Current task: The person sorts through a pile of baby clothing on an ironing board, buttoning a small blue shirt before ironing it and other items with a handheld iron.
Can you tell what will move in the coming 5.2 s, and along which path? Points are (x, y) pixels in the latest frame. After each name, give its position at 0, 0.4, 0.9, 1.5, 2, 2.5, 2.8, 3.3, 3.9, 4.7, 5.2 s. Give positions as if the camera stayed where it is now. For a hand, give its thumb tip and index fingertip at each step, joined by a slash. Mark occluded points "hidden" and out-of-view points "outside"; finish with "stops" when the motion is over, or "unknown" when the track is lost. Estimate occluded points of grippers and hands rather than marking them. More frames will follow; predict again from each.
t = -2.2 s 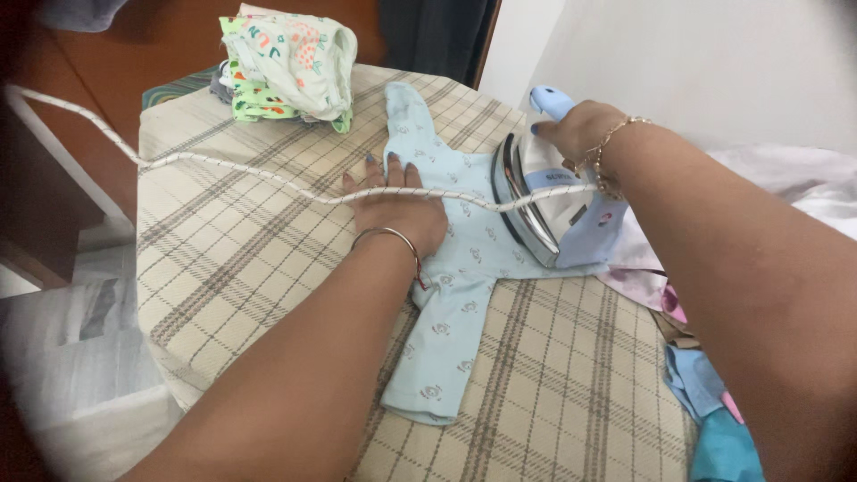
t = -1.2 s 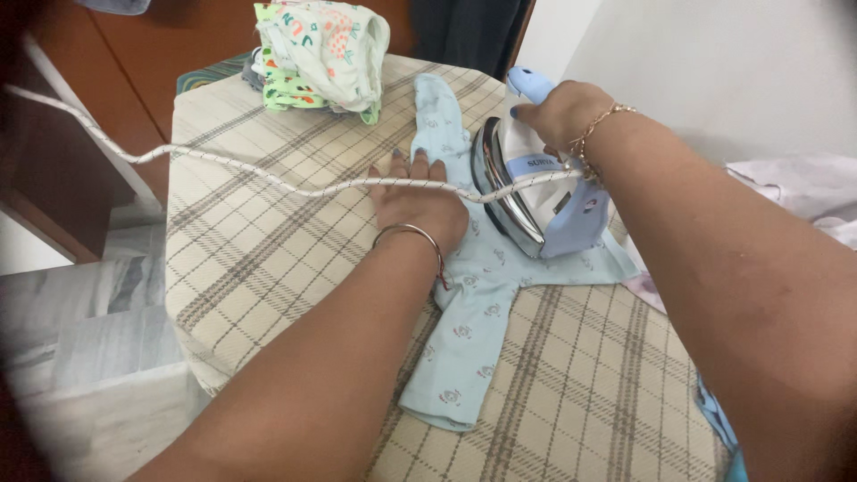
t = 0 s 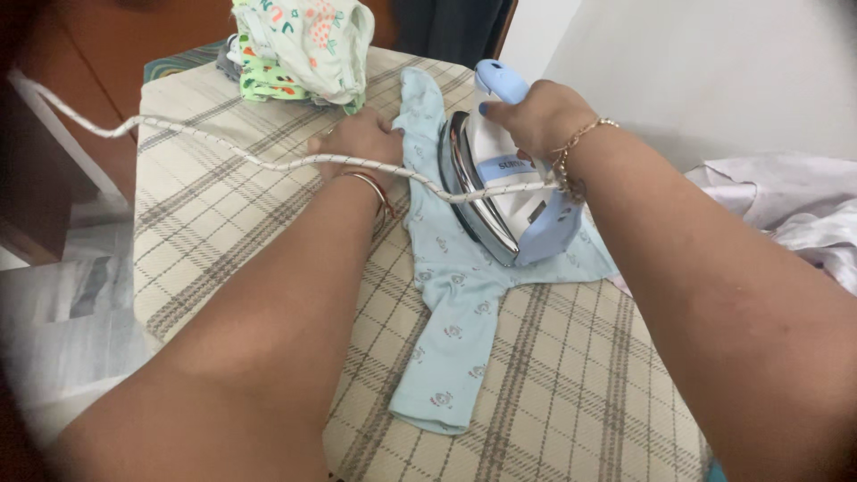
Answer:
blue and white iron: (509, 181) (514, 252) (497, 233) (524, 277) (532, 300) (524, 293) (529, 301) (649, 373) (594, 404) (609, 381) (609, 381)
light blue printed baby shirt: (449, 234) (443, 241) (435, 240) (436, 232) (437, 215) (429, 212) (439, 205) (463, 223) (495, 229) (485, 221) (479, 186)
left hand: (395, 135)/(385, 133) (401, 133)/(389, 134) (391, 121)/(387, 123) (391, 121)/(386, 123) (390, 124)/(381, 125) (390, 125)/(381, 130) (391, 126)/(377, 132) (388, 147)/(377, 142) (398, 314)/(445, 291) (433, 289)/(464, 282) (431, 181)/(443, 197)
right hand: (486, 109)/(523, 141) (489, 184)/(534, 195) (472, 160)/(521, 180) (500, 207)/(550, 219) (503, 232)/(556, 232) (497, 229)/(546, 228) (498, 241)/(550, 243) (672, 285)/(635, 319) (675, 400)/(687, 473) (613, 268)/(590, 254) (594, 217)/(590, 223)

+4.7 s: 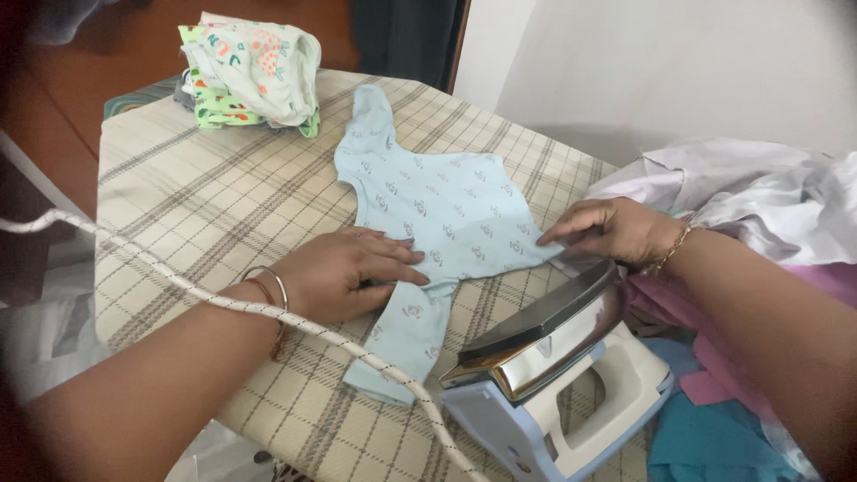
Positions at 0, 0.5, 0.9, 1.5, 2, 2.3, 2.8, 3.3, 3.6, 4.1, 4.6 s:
light blue printed baby shirt: (435, 221) (431, 188) (437, 179) (418, 178) (425, 179) (439, 181) (440, 178) (438, 179) (436, 180) (433, 180) (426, 187)
left hand: (389, 291)/(420, 281) (381, 188)/(396, 202) (395, 207)/(389, 168) (390, 217)/(369, 168) (389, 229)/(389, 194) (415, 223)/(410, 213) (419, 236)/(420, 187) (418, 241)/(421, 180) (417, 239)/(431, 177) (411, 220)/(421, 186) (402, 214)/(418, 193)
right hand: (572, 255)/(549, 243) (551, 207)/(550, 213) (543, 187)/(544, 192) (426, 191)/(444, 198) (501, 177)/(501, 175) (509, 173)/(509, 164) (503, 176)/(514, 179) (508, 155)/(514, 161) (512, 175)/(512, 183) (517, 193)/(513, 197) (680, 289)/(685, 324)

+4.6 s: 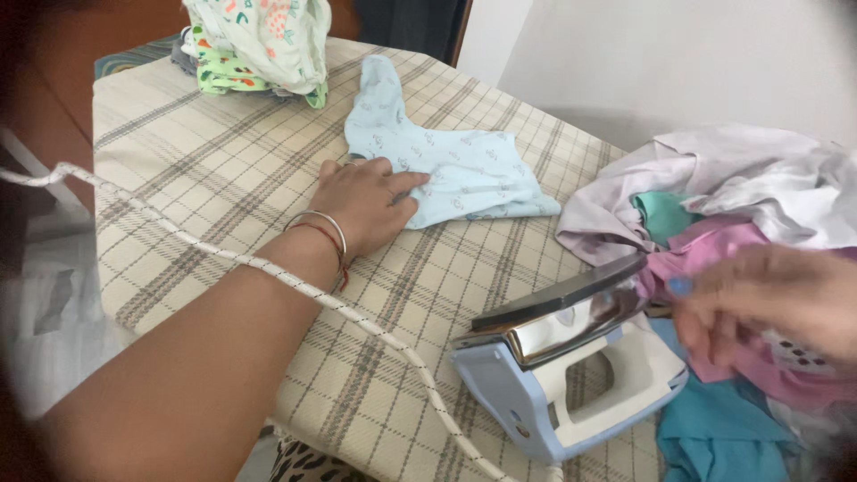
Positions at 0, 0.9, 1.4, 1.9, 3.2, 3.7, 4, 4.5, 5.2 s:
blue and white iron: (569, 359) (621, 269) (482, 181) (477, 177) (547, 175) (578, 320) (557, 325) stops
left hand: (411, 202)/(426, 181) (375, 174)/(372, 166) (320, 115)/(304, 117) (310, 104)/(307, 126) (343, 126)/(330, 152) (371, 152)/(331, 154) (373, 143)/(334, 143) (378, 113)/(355, 110) (381, 105)/(376, 89)
right hand: (687, 289)/(689, 324) (656, 239)/(656, 224) (468, 175)/(494, 143) (465, 182)/(483, 135) (554, 109)/(573, 147) (657, 287)/(608, 306) (648, 367)/(640, 419) (580, 130)/(576, 132) (508, 142)/(510, 132)

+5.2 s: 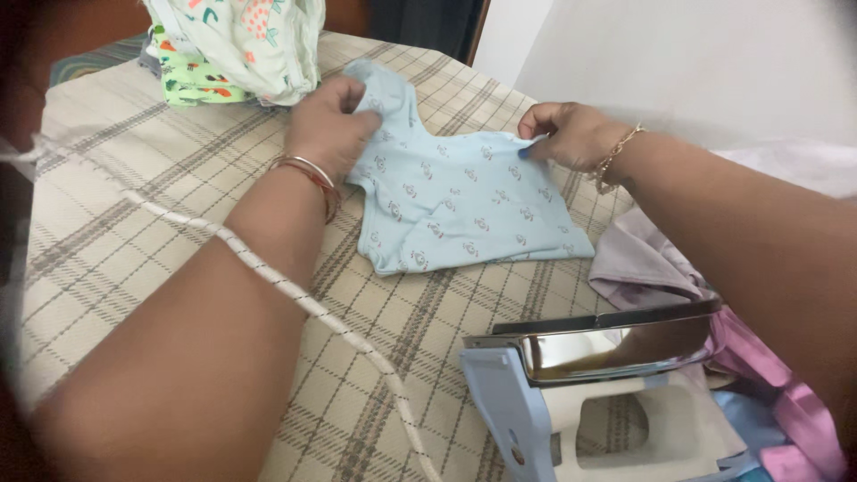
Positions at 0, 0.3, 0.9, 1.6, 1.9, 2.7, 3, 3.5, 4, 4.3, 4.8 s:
light blue printed baby shirt: (458, 194) (461, 220) (456, 227) (462, 232) (472, 235) (532, 325) (528, 296) (596, 288) (621, 316) (605, 295) (272, 277)
left hand: (376, 123)/(372, 103) (360, 158)/(381, 149) (418, 187)/(442, 151) (454, 201)/(438, 172) (471, 230)/(457, 203) (438, 256)/(367, 232) (427, 244)/(383, 218) (483, 191)/(447, 168) (453, 222)/(397, 233) (456, 211)/(442, 187) (197, 175)/(202, 159)
right hand: (523, 162)/(525, 151) (562, 214)/(552, 209) (466, 156)/(450, 96) (521, 193)/(493, 171) (791, 229)/(755, 215) (833, 322)/(782, 307) (820, 326)/(772, 309) (797, 324)/(752, 307) (802, 327)/(759, 308) outside/(794, 311) outside/(811, 323)

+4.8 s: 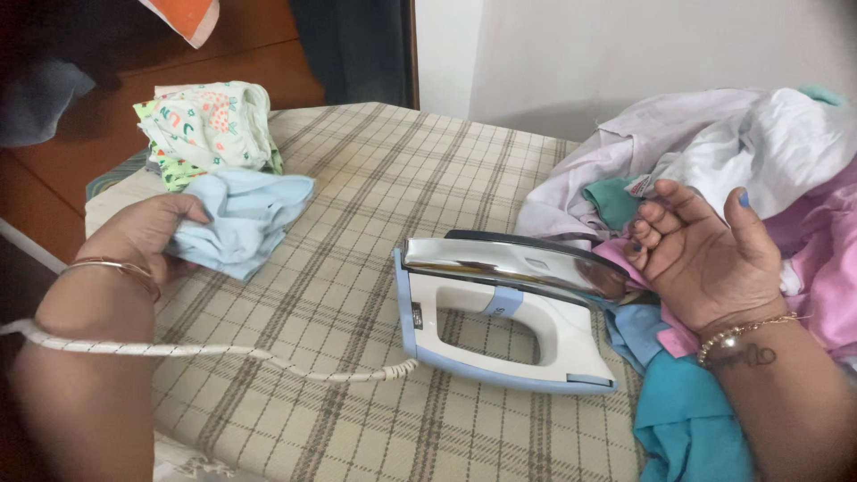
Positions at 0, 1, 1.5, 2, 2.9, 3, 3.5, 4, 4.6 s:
light blue printed baby shirt: (241, 221) (234, 372) stops
plain pale blue baby vest: outside outside outside outside (798, 348) (754, 368) (704, 265) (574, 240) (656, 210)
left hand: (208, 215)/(211, 207) (328, 293)/(296, 249) (322, 374)/(305, 367) (685, 323)/(625, 297) outside outside (690, 283)/(682, 244) (770, 125)/(792, 137) (718, 73)/(713, 61)
right hand: (744, 193)/(666, 201) (690, 225)/(648, 216) (693, 232)/(656, 222) (812, 278)/(836, 260) outside outside outside (827, 230)/(808, 201) outside

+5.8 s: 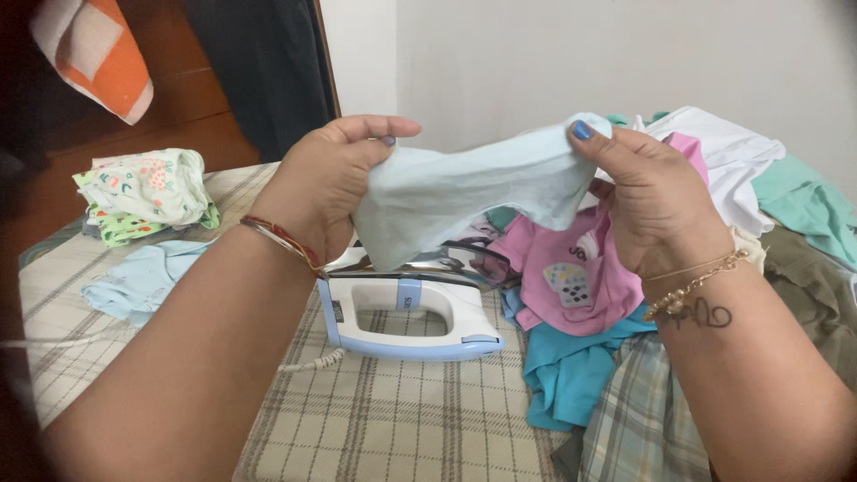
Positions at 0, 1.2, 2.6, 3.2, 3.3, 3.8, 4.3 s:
plain pale blue baby vest: (469, 187) (448, 196) (149, 265) stops
cream printed baby shorts: (750, 250) (750, 250) (750, 250) (750, 250) (750, 250) (703, 254) (579, 285)
left hand: (391, 141)/(413, 129) (420, 154)/(445, 192) (351, 167)/(316, 153) (547, 265)/(529, 252) (550, 268)/(532, 254) (582, 276)/(565, 257) (577, 268)/(564, 229)
right hand: (582, 132)/(570, 139) (461, 200)/(454, 155) (486, 202)/(491, 191) (571, 368)/(560, 346) (581, 312)/(580, 300) (698, 223)/(708, 233) (614, 235)/(614, 213)

